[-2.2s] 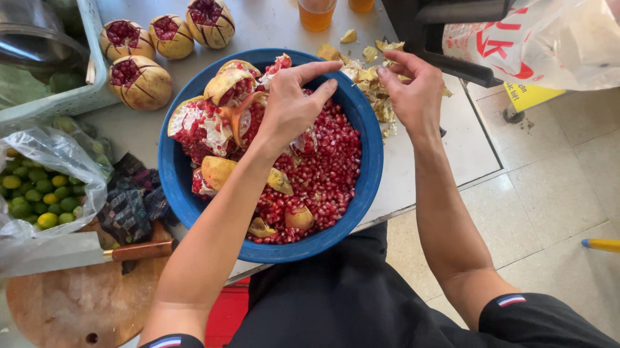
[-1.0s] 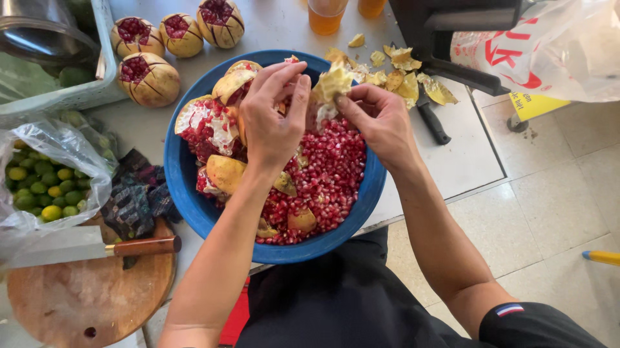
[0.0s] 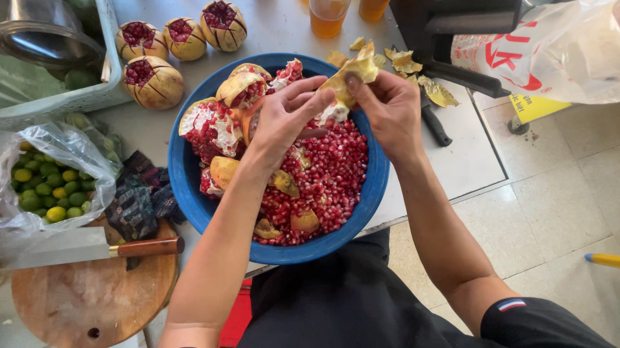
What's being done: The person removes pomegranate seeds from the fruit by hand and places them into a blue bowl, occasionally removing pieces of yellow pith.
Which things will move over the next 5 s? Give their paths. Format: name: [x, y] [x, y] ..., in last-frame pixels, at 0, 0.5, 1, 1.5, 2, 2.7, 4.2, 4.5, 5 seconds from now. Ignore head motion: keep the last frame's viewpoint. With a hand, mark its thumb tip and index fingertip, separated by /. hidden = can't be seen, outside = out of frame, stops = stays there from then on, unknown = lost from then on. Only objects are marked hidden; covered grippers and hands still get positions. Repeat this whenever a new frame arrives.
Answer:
pomegranate chunk with white pith: [331, 113] [329, 115] [316, 111] [329, 96] [321, 92] [315, 97] [331, 103] [331, 101] [328, 97]
large piece of yellow pomegranate rind: [353, 74] [411, 45] hidden hidden hidden hidden hidden hidden hidden
left hand: [324, 100]/[323, 85] [334, 135]/[338, 91] [337, 133]/[326, 78] [317, 95]/[317, 81] [323, 103]/[321, 76] [321, 110]/[323, 79] [327, 126]/[332, 76] [328, 120]/[332, 80] [327, 116]/[327, 76]
right hand: [353, 81]/[346, 79] [418, 39]/[409, 46] [347, 93]/[339, 89] [335, 115]/[335, 78] [340, 96]/[334, 86] [370, 73]/[360, 79] [356, 83]/[350, 90] [369, 75]/[363, 79] [343, 98]/[343, 85]

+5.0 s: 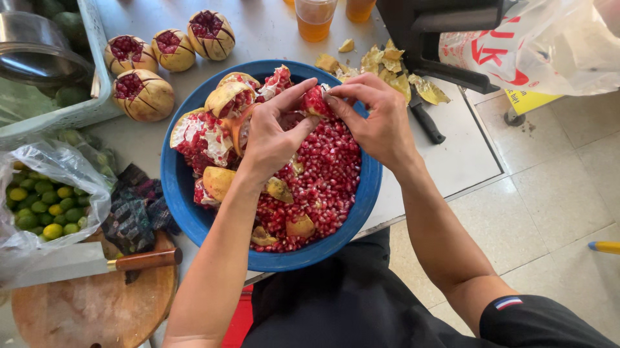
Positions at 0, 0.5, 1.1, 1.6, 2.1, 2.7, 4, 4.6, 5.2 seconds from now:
pomegranate chunk with white pith: [317, 101] [320, 101] [317, 101] [309, 98] [312, 101] [311, 95] [301, 100] [302, 102] [310, 104]
small scrap of white membrane: hidden hidden hidden hidden hidden hidden hidden [319, 138] [318, 154]
left hand: [317, 120]/[315, 80] [313, 117]/[312, 85] [308, 123]/[308, 84] [317, 115]/[313, 78] [321, 118]/[316, 79] [316, 112]/[311, 79] [290, 108]/[300, 83] [291, 108]/[302, 86] [301, 111]/[309, 87]
right hand: [331, 101]/[331, 88] [346, 86]/[347, 84] [350, 87]/[347, 89] [334, 97]/[329, 96] [334, 93]/[327, 96] [341, 90]/[330, 98] [327, 102]/[318, 102] [322, 115]/[319, 103] [329, 97]/[322, 92]

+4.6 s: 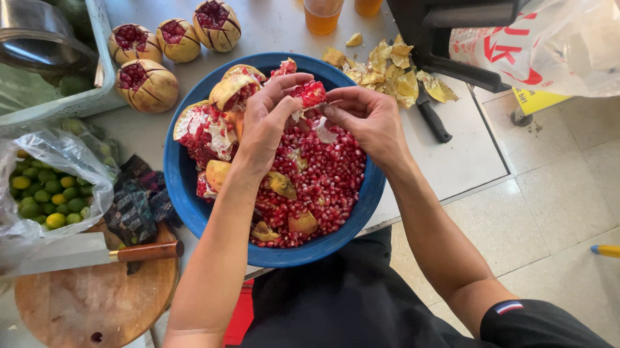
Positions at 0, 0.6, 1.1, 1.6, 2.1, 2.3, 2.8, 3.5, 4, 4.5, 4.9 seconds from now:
pomegranate chunk with white pith: [308, 96] [317, 98] [314, 98] [308, 93] [289, 105] [290, 108] [290, 111] [303, 118] [305, 125] [287, 108] [283, 107]
small scrap of white membrane: [325, 132] [324, 149] [324, 149] [324, 149] [324, 149] [324, 149] [324, 149] [324, 149] [332, 119] [383, 57] hidden
left hand: [297, 102]/[309, 79] [308, 105]/[316, 80] [321, 112]/[314, 82] [312, 102]/[310, 78] [315, 99]/[311, 97] [326, 108]/[322, 96] [317, 107]/[316, 93] [321, 108]/[321, 95] [326, 124]/[327, 114] [315, 97]/[313, 80] [311, 88]/[310, 80]
right hand: [328, 109]/[326, 97] [337, 91]/[329, 85] [347, 83]/[332, 86] [343, 90]/[329, 86] [343, 91]/[333, 93] [333, 90]/[327, 90] [335, 90]/[325, 91] [339, 90]/[337, 93] [342, 110]/[334, 101] [391, 58]/[391, 49] [405, 77]/[405, 62]

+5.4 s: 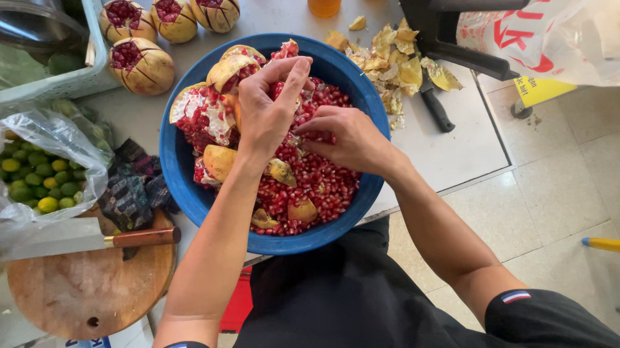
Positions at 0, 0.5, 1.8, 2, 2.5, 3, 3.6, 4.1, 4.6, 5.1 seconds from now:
pomegranate chunk with white pith: [277, 90] [276, 92] [303, 104] [302, 103] [296, 102] [291, 96] [302, 104] stops
left hand: [302, 64]/[309, 60] [304, 66]/[309, 62] [337, 108]/[332, 94] [336, 109]/[330, 96] [330, 100]/[330, 92] [325, 91]/[325, 82] [321, 98]/[318, 88] [322, 98]/[321, 88] [335, 109]/[334, 89] [329, 101]/[327, 88]
right hand: [307, 148]/[298, 132] [328, 118]/[320, 107] [336, 90]/[339, 74] [337, 87]/[341, 70] [339, 83]/[338, 61] [359, 72]/[352, 63] [330, 160]/[322, 150] [327, 169]/[323, 156] [335, 95]/[336, 86] [337, 90]/[336, 87]

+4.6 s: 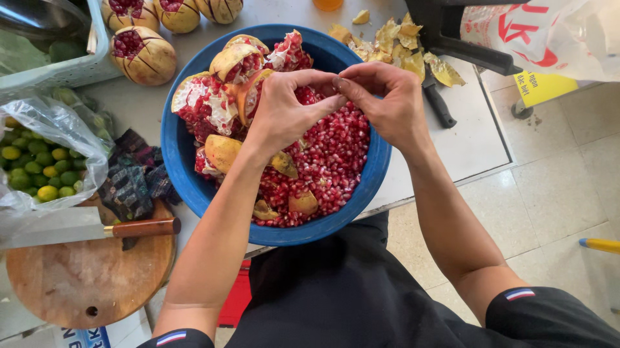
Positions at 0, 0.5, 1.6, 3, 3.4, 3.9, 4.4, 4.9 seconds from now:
small pomegranate chunk with yellow rind: hidden hidden [310, 80] [327, 75] [331, 76] [332, 76] [330, 75] [335, 78]
left hand: [341, 100]/[340, 80] [335, 92]/[333, 79] [316, 127]/[316, 117] [327, 73]/[333, 39] [337, 86]/[338, 65] [337, 87]/[334, 50] [330, 87]/[332, 58] [332, 86]/[332, 59]
right hand: [341, 86]/[342, 77] [343, 81]/[341, 78] [333, 105]/[329, 97] [369, 69]/[366, 58] [352, 66]/[348, 71] [350, 66]/[344, 69] [357, 62]/[346, 70] [350, 64]/[340, 71]

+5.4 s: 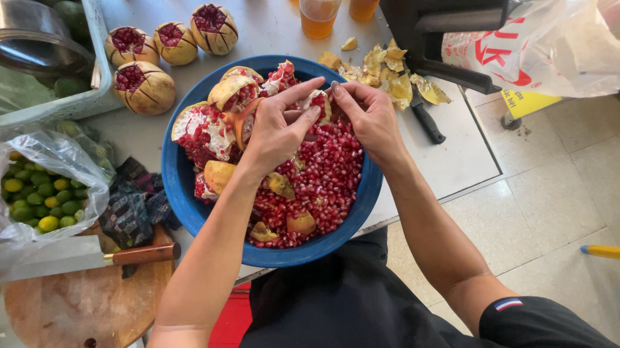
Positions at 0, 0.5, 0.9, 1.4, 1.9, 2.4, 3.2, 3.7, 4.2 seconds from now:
small pomegranate chunk with yellow rind: [317, 104] [314, 99] [319, 99] [317, 99] [318, 95] [310, 93] [311, 97] [306, 94] [311, 93]
left hand: [317, 112]/[322, 81] [319, 110]/[316, 87] [313, 99]/[316, 84] [307, 92]/[309, 80] [310, 103]/[305, 79] [312, 102]/[310, 90] [313, 104]/[313, 94] [307, 102]/[302, 85] [311, 103]/[301, 82]
right hand: [337, 91]/[328, 95] [333, 91]/[327, 86] [337, 90]/[329, 91] [336, 94]/[326, 91] [332, 94]/[324, 81] [320, 95]/[319, 78] [320, 94]/[316, 82] [345, 81]/[318, 80] [326, 95]/[319, 90]

